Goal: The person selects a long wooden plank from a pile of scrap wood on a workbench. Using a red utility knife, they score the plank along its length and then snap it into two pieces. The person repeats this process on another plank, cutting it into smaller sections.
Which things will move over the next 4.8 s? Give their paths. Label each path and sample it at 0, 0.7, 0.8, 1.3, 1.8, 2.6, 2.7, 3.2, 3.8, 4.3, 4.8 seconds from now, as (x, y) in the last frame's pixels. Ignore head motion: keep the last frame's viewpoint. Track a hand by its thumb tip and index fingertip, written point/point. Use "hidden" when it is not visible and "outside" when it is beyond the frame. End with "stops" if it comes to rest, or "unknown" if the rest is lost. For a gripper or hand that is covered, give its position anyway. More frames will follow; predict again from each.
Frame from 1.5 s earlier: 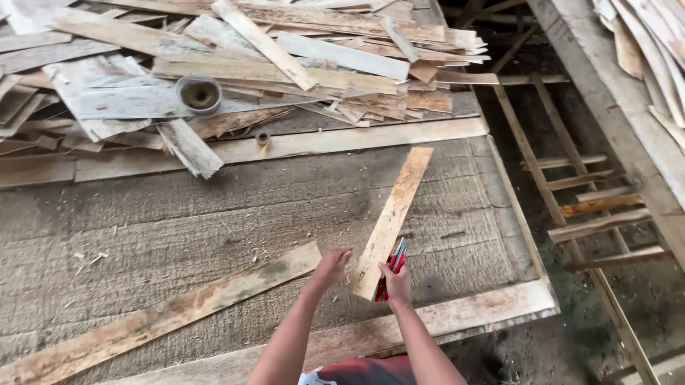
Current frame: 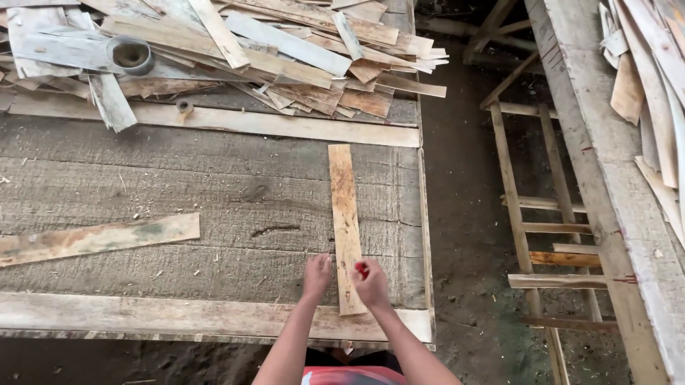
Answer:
short tan speckled wooden plank: (346, 226) (364, 226) (373, 227) (394, 228) (393, 227) (405, 226) (406, 224) (407, 224) stops
red utility knife: (363, 271) (385, 270) (393, 271) (415, 275) (418, 273) (428, 272) (431, 271) (433, 272) (421, 271) stops
left hand: (329, 259)/(329, 256) (354, 269)/(352, 257) (362, 269)/(360, 257) (382, 269)/(381, 258) (385, 267)/(378, 252) (401, 269)/(392, 247) (400, 270)/(392, 248) (400, 274)/(395, 251) (396, 301)/(391, 299) (398, 314)/(398, 313) (397, 313)/(399, 311)
right hand: (352, 270)/(355, 270) (370, 278)/(376, 274) (378, 279)/(384, 275) (398, 282)/(404, 278) (405, 281)/(407, 276) (416, 281)/(418, 272) (420, 280)/(421, 272) (421, 281)/(422, 271) (400, 284)/(422, 273) stops

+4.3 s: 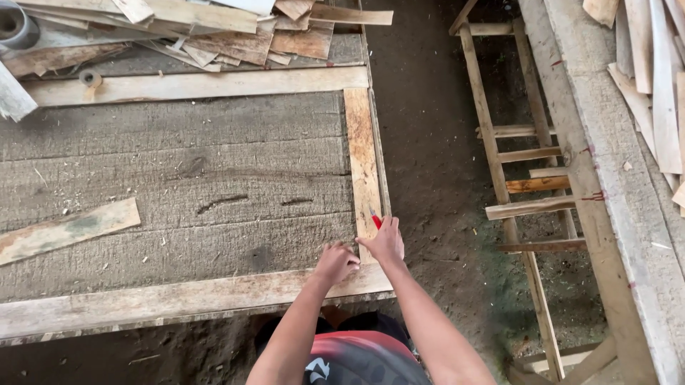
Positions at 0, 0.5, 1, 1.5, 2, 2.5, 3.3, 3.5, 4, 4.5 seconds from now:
red utility knife: (378, 222) (379, 223) (378, 226) (379, 231) (357, 206) (353, 127) (348, 104) (344, 104) (309, 208) (201, 227)
left hand: (358, 269)/(358, 268) (357, 268)/(359, 266) (360, 261)/(358, 248) (356, 259)/(363, 237) (298, 240)/(296, 217) (313, 150)/(302, 118) (319, 144)/(303, 117) (318, 144)/(303, 117) (267, 179)/(272, 153) (145, 280)/(144, 268)
right hand: (357, 242)/(380, 225) (357, 243)/(382, 225) (359, 242)/(382, 226) (365, 244)/(377, 226) (357, 212)/(353, 204) (354, 132)/(352, 122) (342, 103)/(348, 84) (337, 104)/(345, 86) (306, 213)/(310, 182) (201, 235)/(199, 233)

